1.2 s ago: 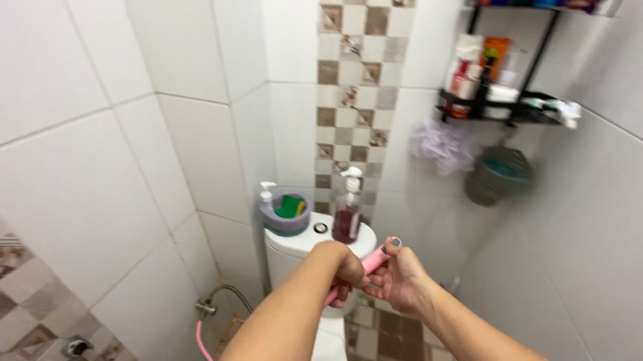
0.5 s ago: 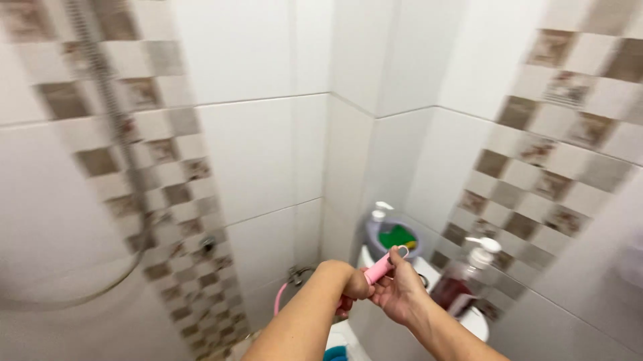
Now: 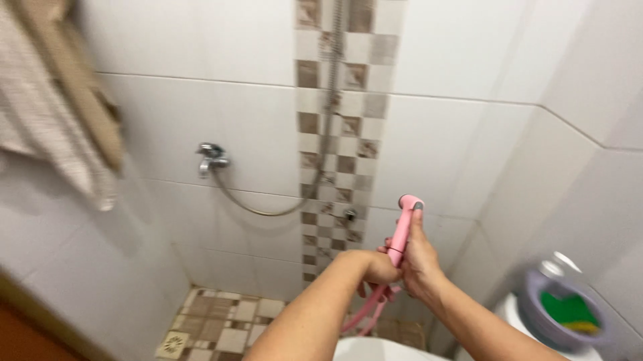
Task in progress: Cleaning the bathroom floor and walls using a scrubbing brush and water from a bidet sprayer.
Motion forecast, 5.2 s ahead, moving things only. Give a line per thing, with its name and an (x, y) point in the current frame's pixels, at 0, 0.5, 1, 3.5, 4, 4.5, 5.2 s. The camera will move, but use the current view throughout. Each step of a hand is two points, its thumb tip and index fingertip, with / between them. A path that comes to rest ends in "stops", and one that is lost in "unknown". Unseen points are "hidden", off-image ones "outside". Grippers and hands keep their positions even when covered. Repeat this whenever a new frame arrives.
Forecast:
pink bidet sprayer: (402, 231) (308, 224) (192, 339) hidden hidden outside outside
left hand: (405, 274)/(394, 282) (286, 283)/(275, 298) outside outside outside outside outside
right hand: (421, 212)/(396, 224) (311, 203)/(308, 238) (194, 332)/(227, 335) unknown

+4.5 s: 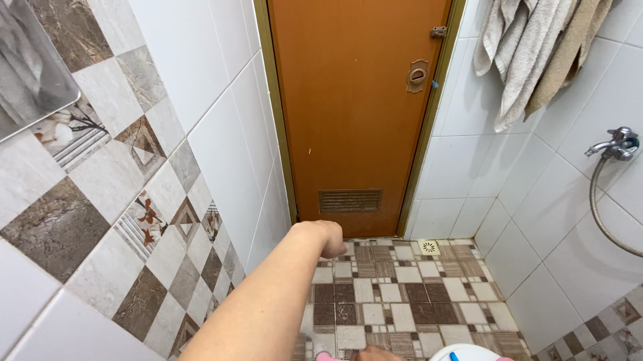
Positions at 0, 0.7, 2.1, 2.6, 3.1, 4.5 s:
pink bidet sprayer: (325, 357) (348, 303) hidden hidden (314, 295) (358, 247)
left hand: (347, 248)/(332, 244) (349, 225)/(336, 221) (317, 217)/(304, 214) (319, 216)/(306, 213) (320, 218)/(308, 215) (336, 228)/(324, 222)
right hand: outside (347, 308)/(374, 324) unknown

